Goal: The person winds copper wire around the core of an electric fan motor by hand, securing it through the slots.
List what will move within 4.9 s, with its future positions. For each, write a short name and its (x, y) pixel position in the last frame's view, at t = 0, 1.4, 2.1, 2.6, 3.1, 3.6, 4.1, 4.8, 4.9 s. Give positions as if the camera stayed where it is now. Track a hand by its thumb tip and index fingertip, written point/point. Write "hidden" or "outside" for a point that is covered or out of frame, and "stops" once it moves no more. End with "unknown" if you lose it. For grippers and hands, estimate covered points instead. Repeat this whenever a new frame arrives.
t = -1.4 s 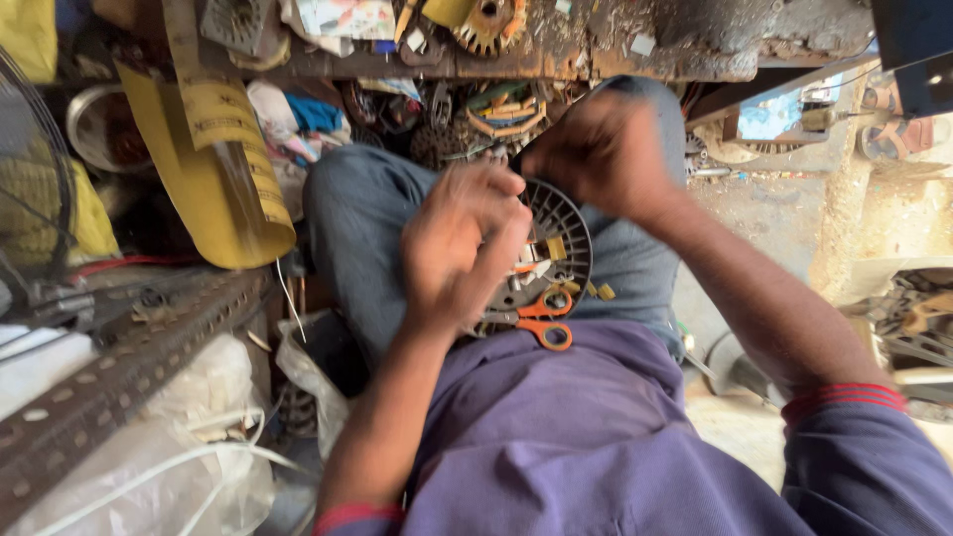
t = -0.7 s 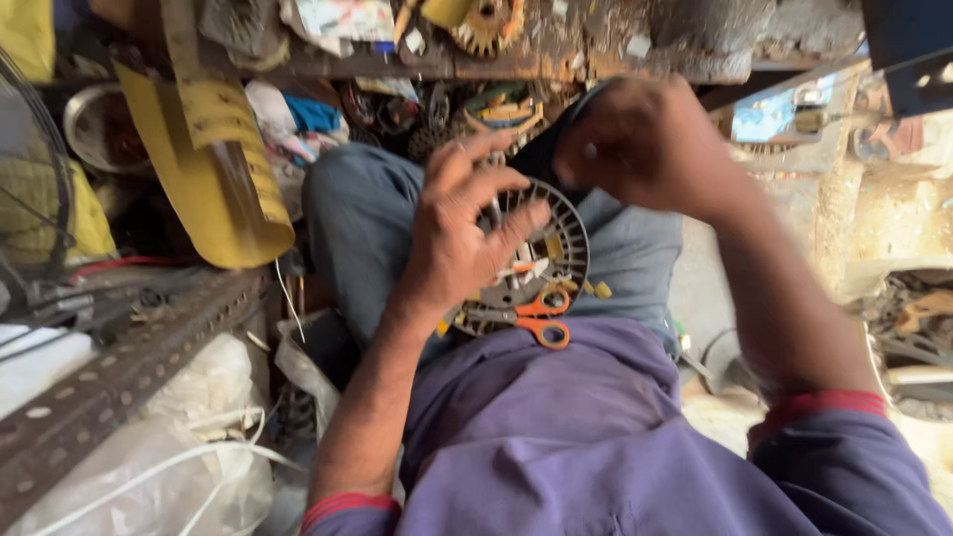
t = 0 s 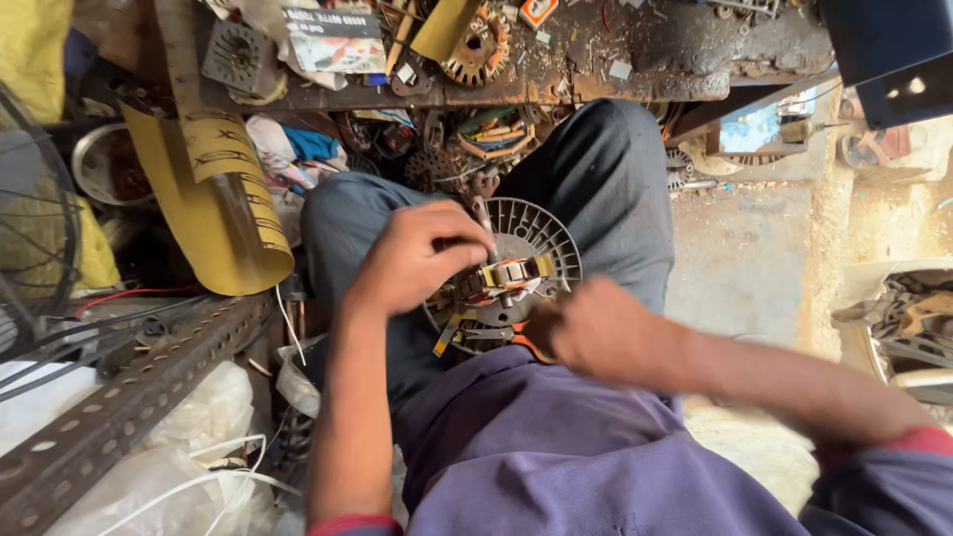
fan motor core with metal shaft: (503, 277) (497, 275) (504, 279) (530, 269) (500, 263) (505, 249) (504, 250) (509, 260) (492, 261)
thin copper wire: (527, 320) hidden hidden hidden (500, 166) (512, 188) (531, 143) (520, 157) (520, 158)
left hand: (481, 253)/(483, 249) (480, 284)/(483, 274) (503, 288)/(492, 272) (516, 277)/(512, 262) (519, 201)/(494, 199) (485, 245)/(488, 230) (499, 277)/(499, 264) (515, 194)/(505, 193) (506, 215)/(504, 209)
right hand: (543, 336)/(535, 325) (509, 288)/(512, 270) (518, 288)/(520, 270) (547, 260)/(499, 226) (519, 177)/(527, 155) (518, 183)/(522, 178) (543, 204)/(547, 194) (538, 161)/(543, 157) (519, 234)/(535, 223)

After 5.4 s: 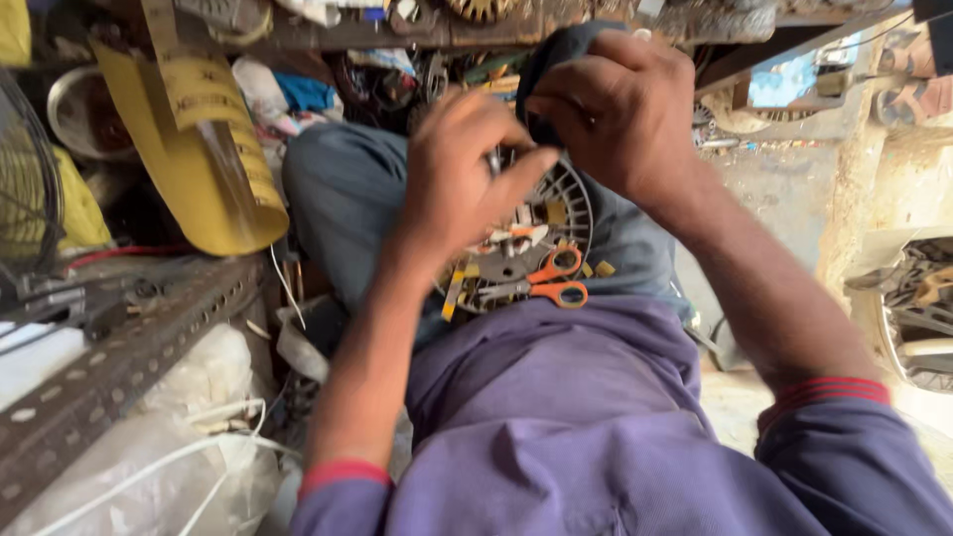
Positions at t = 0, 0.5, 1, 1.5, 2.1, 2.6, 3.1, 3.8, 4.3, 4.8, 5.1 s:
fan motor core with metal shaft: (515, 226) (519, 210) (508, 220) (507, 227) (516, 219) (498, 204) (504, 229) (505, 214) (503, 223) (501, 220) (515, 205)
thin copper wire: (529, 107) (519, 125) (532, 108) (567, 193) (563, 180) (548, 231) (533, 279) (578, 187) (540, 267) (541, 157) (541, 89)
left hand: (541, 159)/(514, 151) (487, 206)/(506, 174) (498, 242)/(503, 236) (511, 257)/(517, 234) (521, 245)/(523, 234) (519, 228)/(481, 158) (477, 167)/(479, 159) (520, 256)/(519, 236) (464, 181)/(462, 156) (484, 190)/(490, 181) (512, 236)/(519, 232)
right hand: (550, 110)/(561, 99) (530, 130)/(532, 117) (535, 176)/(527, 167) (585, 205)/(592, 195) (573, 188)/(575, 179) (589, 234)/(571, 226) (558, 284)/(565, 278) (586, 208)/(582, 202) (581, 280)/(567, 269) (544, 272)/(562, 265) (539, 152)/(546, 139)

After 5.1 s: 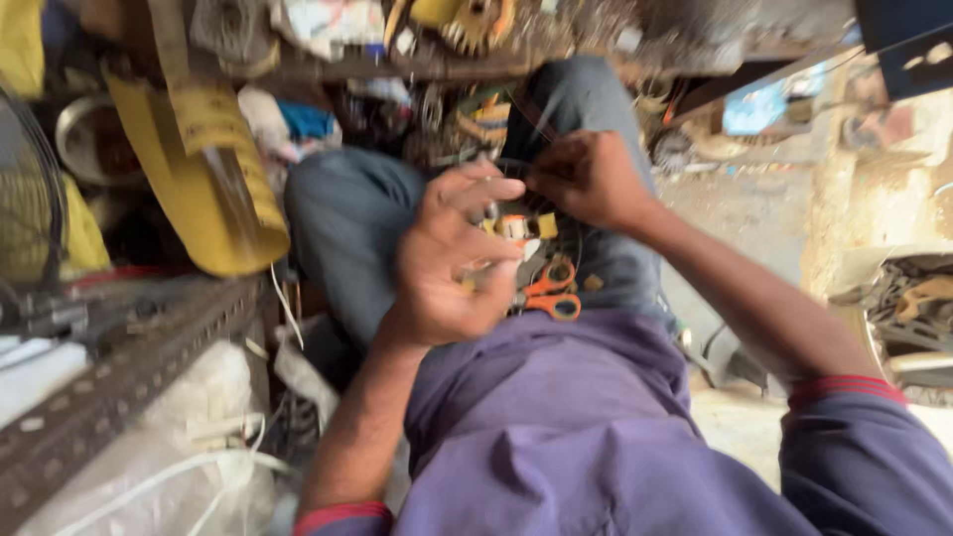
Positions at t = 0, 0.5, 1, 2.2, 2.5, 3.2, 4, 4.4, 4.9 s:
fan motor core with metal shaft: (509, 229) (504, 234) (506, 216) (499, 236) (500, 247) (491, 244) (503, 226) (519, 214) (524, 209)
thin copper wire: (530, 125) (566, 187) hidden (566, 201) hidden hidden (568, 119) (525, 93) (528, 180)
left hand: (506, 259)/(513, 254) (519, 252)/(522, 242) (479, 237)/(481, 223) (517, 271)/(517, 255) (521, 197)/(495, 187) (495, 212)/(496, 203) (531, 250)/(526, 218) (522, 249)/(503, 221) (517, 235)/(507, 212)
right hand: (528, 182)/(534, 171) (570, 191)/(575, 184) (572, 252)/(570, 244) (572, 224)/(569, 214) (529, 166)/(528, 166) (530, 260)/(540, 248) (579, 243)/(589, 226) (513, 146)/(526, 138) (529, 134)/(536, 136)

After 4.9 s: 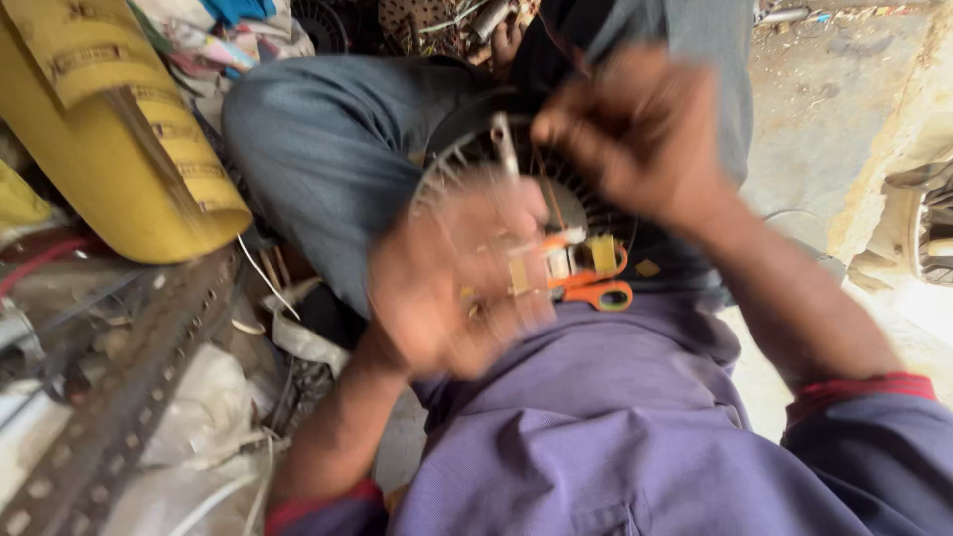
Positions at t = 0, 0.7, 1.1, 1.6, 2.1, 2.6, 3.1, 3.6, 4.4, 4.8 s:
fan motor core with metal shaft: (548, 265) (554, 290) (537, 270) (533, 257) (523, 252) (526, 254) (543, 277) (555, 301) (535, 260) (547, 256)
thin copper wire: (548, 176) (554, 109) (617, 214) (474, 105) (494, 116) (514, 125) (533, 135) (563, 87) (575, 124) (581, 144)
left hand: (539, 300)/(526, 272) (550, 281)/(547, 267) (560, 303)/(561, 289) (511, 239)/(512, 224) (521, 200)/(511, 187) (540, 196)/(528, 183) (568, 241)/(546, 220) (560, 309)/(554, 286) (555, 211)/(542, 194) (539, 297)/(548, 279)
right hand: (549, 109)/(559, 111) (561, 156)/(567, 148) (605, 242)/(608, 226) (598, 323)/(591, 311) (570, 277)/(579, 276) (567, 160)/(575, 155) (548, 150)/(552, 142) (553, 176)/(558, 163) (575, 230)/(572, 218) (611, 301)/(607, 283)

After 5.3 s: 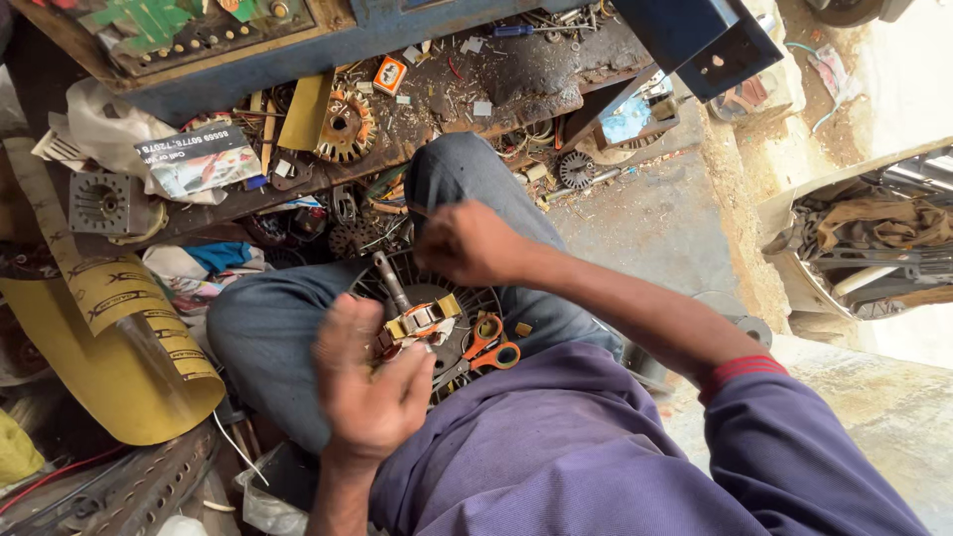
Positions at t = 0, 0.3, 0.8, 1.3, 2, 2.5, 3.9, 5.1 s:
fan motor core with metal shaft: (418, 320) (402, 339) (418, 305) (398, 320) (387, 315) (392, 305) (397, 319) (407, 317)
thin copper wire: (415, 268) (415, 244) (413, 199) (399, 237) (449, 254) (331, 204) (390, 238) (393, 227)
left hand: (422, 356)/(417, 345) (392, 305)/(388, 294) (433, 330)/(429, 319) (390, 317)/(387, 298) (414, 344)/(410, 325) (383, 309)/(386, 294) (391, 309)/(389, 302) (410, 268)/(384, 253)
right hand: (426, 264)/(420, 263) (430, 338)/(427, 326) (441, 273)/(443, 263) (493, 335)/(481, 331) (461, 272)/(460, 262) (481, 334)/(487, 327) (393, 237)/(395, 230) (402, 226)/(407, 217)

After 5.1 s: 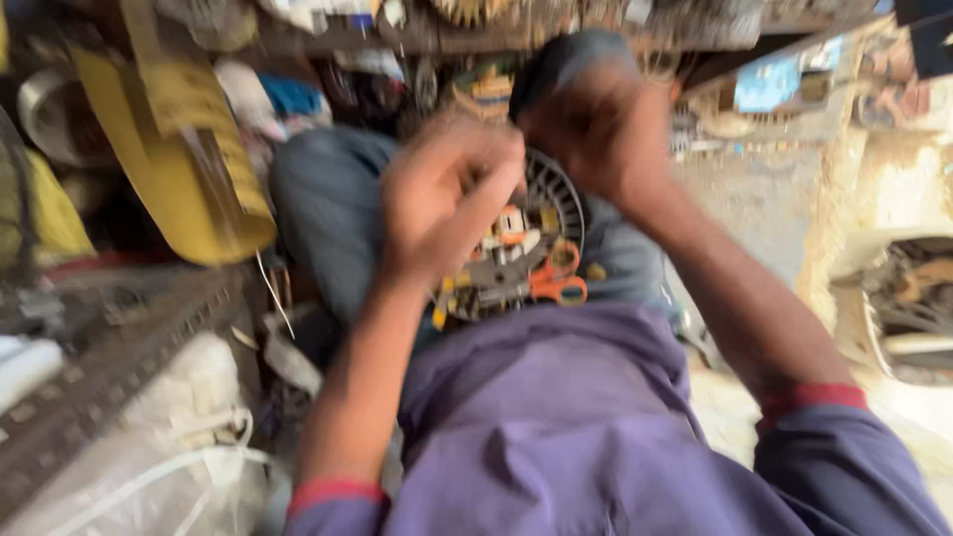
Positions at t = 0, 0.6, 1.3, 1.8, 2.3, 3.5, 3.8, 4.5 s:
fan motor core with metal shaft: (506, 228) (516, 212) (496, 225) (502, 223) (515, 218) (514, 217) (510, 202) (494, 227)
thin copper wire: (521, 125) (517, 101) (510, 113) (506, 121) (528, 98) (517, 100) (471, 76) (521, 173)
left hand: (529, 177)/(505, 150) (535, 186)/(526, 164) (522, 169)/(504, 157) (513, 171)/(503, 165) (505, 212)/(502, 201) (528, 162)/(517, 164) (485, 190)/(487, 178) (519, 176)/(503, 164)
right hand: (532, 127)/(541, 119) (530, 108)/(535, 105) (544, 162)/(542, 160) (517, 133)/(523, 132) (522, 150)/(524, 144) (531, 107)/(536, 99) (571, 269)/(562, 265) (542, 205)/(545, 198)

